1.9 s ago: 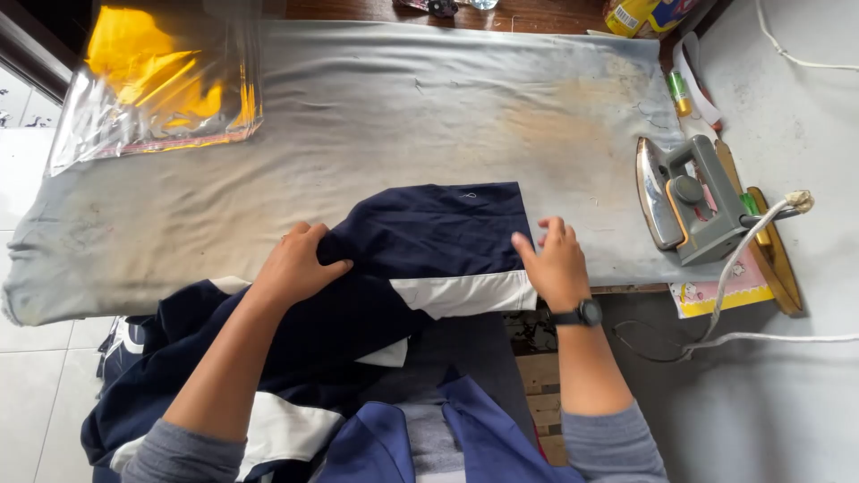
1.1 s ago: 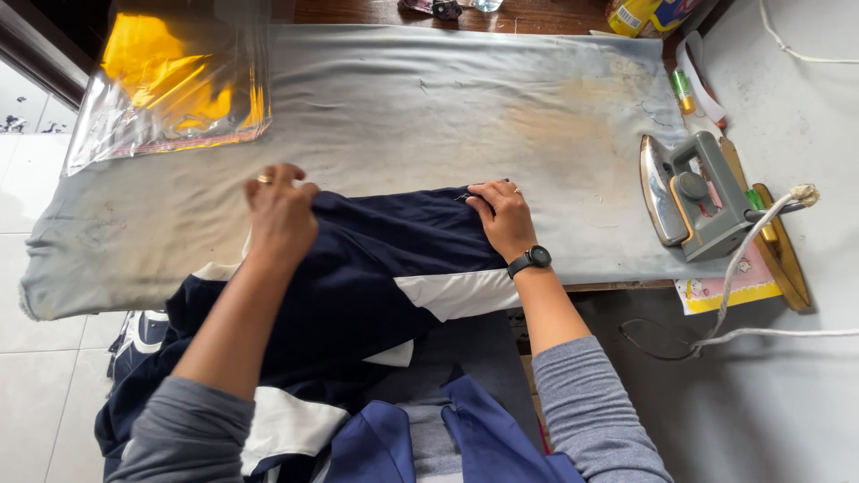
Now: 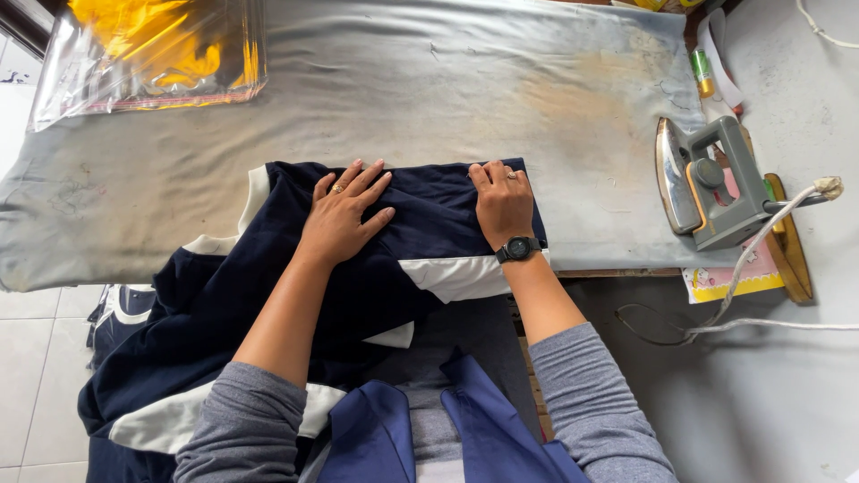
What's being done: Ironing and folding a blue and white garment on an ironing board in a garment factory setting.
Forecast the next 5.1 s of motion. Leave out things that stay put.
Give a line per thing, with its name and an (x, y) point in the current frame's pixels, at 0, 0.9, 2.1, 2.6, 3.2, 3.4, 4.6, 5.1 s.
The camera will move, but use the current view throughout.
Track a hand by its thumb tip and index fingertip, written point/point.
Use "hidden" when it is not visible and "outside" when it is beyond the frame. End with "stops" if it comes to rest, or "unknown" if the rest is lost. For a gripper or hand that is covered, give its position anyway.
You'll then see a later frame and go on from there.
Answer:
navy and white shirt: (329, 295) (329, 295) (329, 295) (329, 295) (329, 295) (329, 295) (328, 290) (330, 271)
left hand: (393, 214)/(391, 177) (394, 214)/(393, 178) (394, 214)/(393, 177) (392, 211)/(392, 177) (393, 213)/(392, 176) (393, 212)/(393, 177) (286, 193)/(267, 199) (258, 174)/(247, 157)
right hand: (472, 174)/(477, 177) (425, 274)/(422, 276) (490, 179)/(486, 184) (703, 330)/(693, 318) (419, 281)/(411, 276) (421, 284)/(422, 285) (517, 156)/(526, 161) (520, 141)/(520, 135)

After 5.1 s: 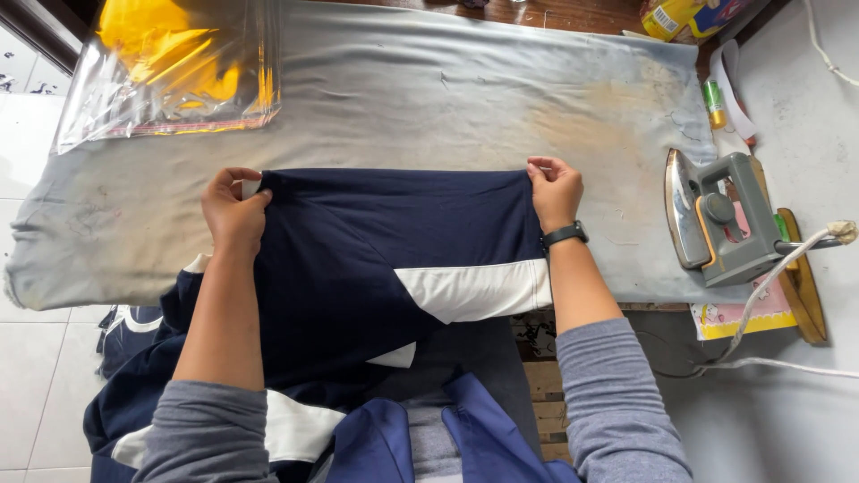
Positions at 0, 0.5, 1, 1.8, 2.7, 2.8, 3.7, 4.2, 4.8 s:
navy and white shirt: (336, 295) (330, 291) (326, 300) (326, 303) (325, 299) (319, 296) (318, 296) (314, 306) (342, 387)
gray electric iron: (721, 217) (719, 215) (461, 254) (362, 197) (515, 234) (460, 250) (598, 213) (641, 214) (641, 214)
left hand: (269, 196)/(258, 181) (269, 188)/(266, 177) (263, 191)/(253, 175) (254, 180)/(245, 170) (253, 183)/(246, 171) (253, 183)/(245, 171) (252, 221)/(232, 196) (180, 360)/(154, 344) (66, 341)/(48, 327)
right hand: (529, 167)/(530, 161) (716, 171)/(755, 177) (434, 262)/(472, 227) (317, 196)/(355, 171) (493, 195)/(538, 205) (432, 225)/(473, 221) (582, 174)/(627, 178) (455, 183)/(462, 175) (659, 309)/(660, 315)

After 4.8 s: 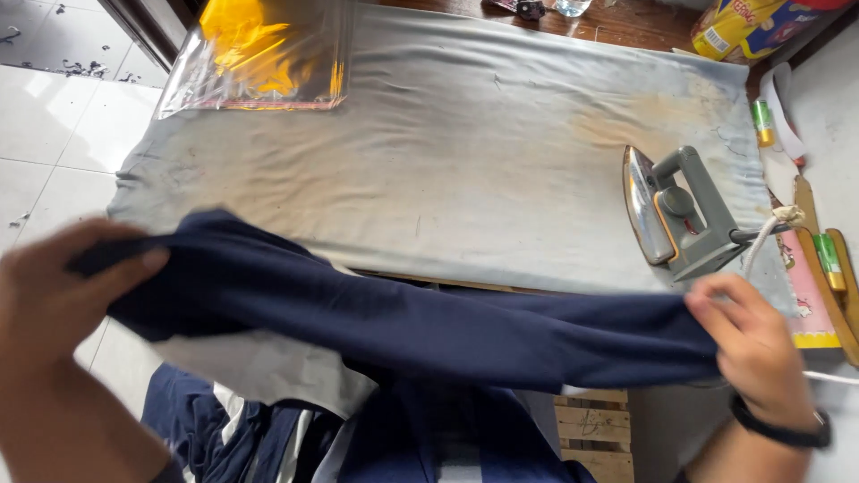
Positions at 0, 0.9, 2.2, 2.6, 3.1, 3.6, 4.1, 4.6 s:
navy and white shirt: (389, 329) (555, 296) (488, 300) (496, 279) (496, 293) (490, 295) (481, 291) (480, 289)
gray electric iron: (679, 212) (679, 212) (679, 212) (679, 212) (679, 212) (670, 213) (512, 197) (496, 149)
left hand: (169, 253)/(156, 239) (375, 258)/(376, 223) (423, 132)/(395, 104) (419, 85)/(413, 74) (442, 124)/(448, 97) (413, 137)/(402, 108) (389, 157)/(383, 153) (363, 165)/(354, 162)
right hand: (696, 295)/(697, 301) outside (555, 238)/(571, 229) (603, 294)/(604, 265) (588, 257)/(596, 249) (670, 192)/(708, 193) (507, 187)/(544, 168) (470, 139)/(508, 133)

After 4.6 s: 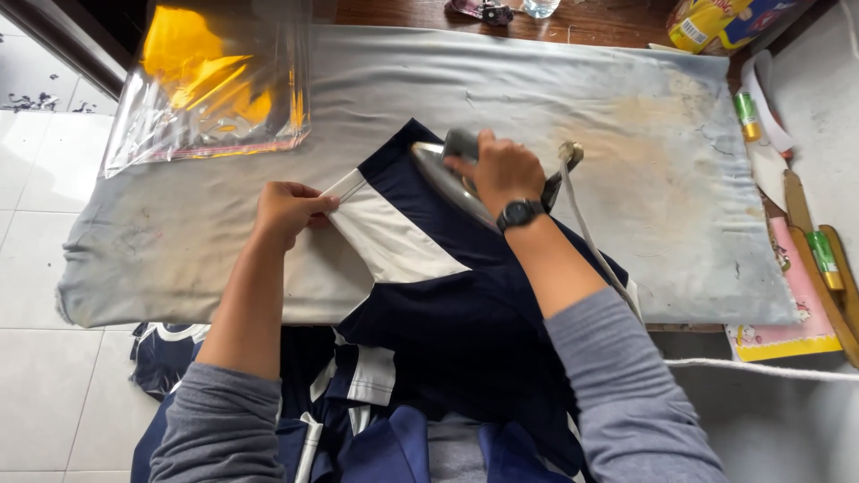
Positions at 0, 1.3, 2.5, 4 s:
navy and white shirt: (470, 322) (483, 322) (471, 330) (490, 337)
gray electric iron: (472, 181) (546, 238) (544, 209) (700, 245)
left hand: (335, 205)/(325, 201) (379, 312)/(373, 295) (356, 323)/(344, 313) (390, 348)/(384, 300)
right hand: (444, 170)/(484, 160) (527, 234)/(570, 212) (514, 194)/(560, 179) (550, 244)/(583, 218)

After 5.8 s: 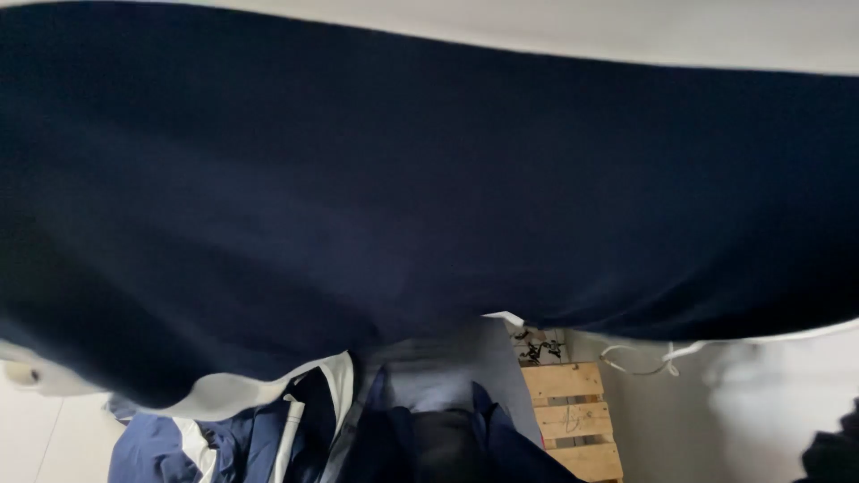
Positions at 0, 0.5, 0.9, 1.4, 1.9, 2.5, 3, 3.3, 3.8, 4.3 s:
navy and white shirt: hidden hidden (346, 58) (370, 162) (362, 91) (363, 201) (361, 197) (367, 201) (346, 202) (347, 200)
gray electric iron: (612, 195) (612, 195) (612, 195) (612, 195) (612, 195) (612, 195) (612, 195) (612, 201) (463, 216) (447, 177)

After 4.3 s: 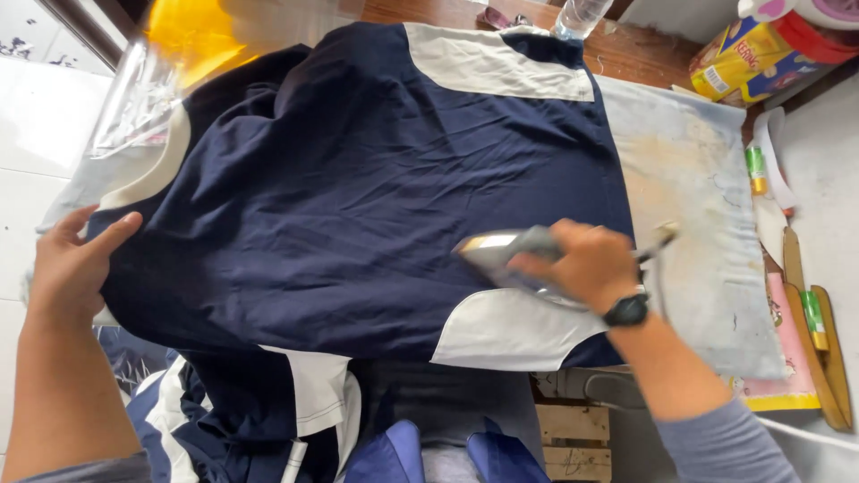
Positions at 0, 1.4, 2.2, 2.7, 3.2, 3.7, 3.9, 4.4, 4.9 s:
navy and white shirt: (376, 208) (377, 232) (375, 216) (370, 212) (375, 219) (368, 225) (367, 211) (374, 206) (387, 207)
gray electric iron: (530, 264) (310, 210) (627, 181) (541, 184) (448, 184) (419, 186) (389, 263) (408, 304) (672, 346)
left hand: (137, 217)/(105, 206) (118, 235)/(118, 208) (116, 233)/(104, 208) (113, 234)/(100, 209) (116, 235)/(102, 210) (116, 232)/(106, 206) (115, 232)/(106, 206) (113, 228)/(101, 204) (244, 191)/(221, 159)
right hand: (515, 262)/(562, 250) (272, 212)/(320, 184) (622, 141)/(667, 164) (524, 172)/(581, 170) (435, 198)/(486, 174) (410, 186)/(456, 172) (374, 276)/(417, 242) (371, 282)/(420, 269) (618, 285)/(653, 303)

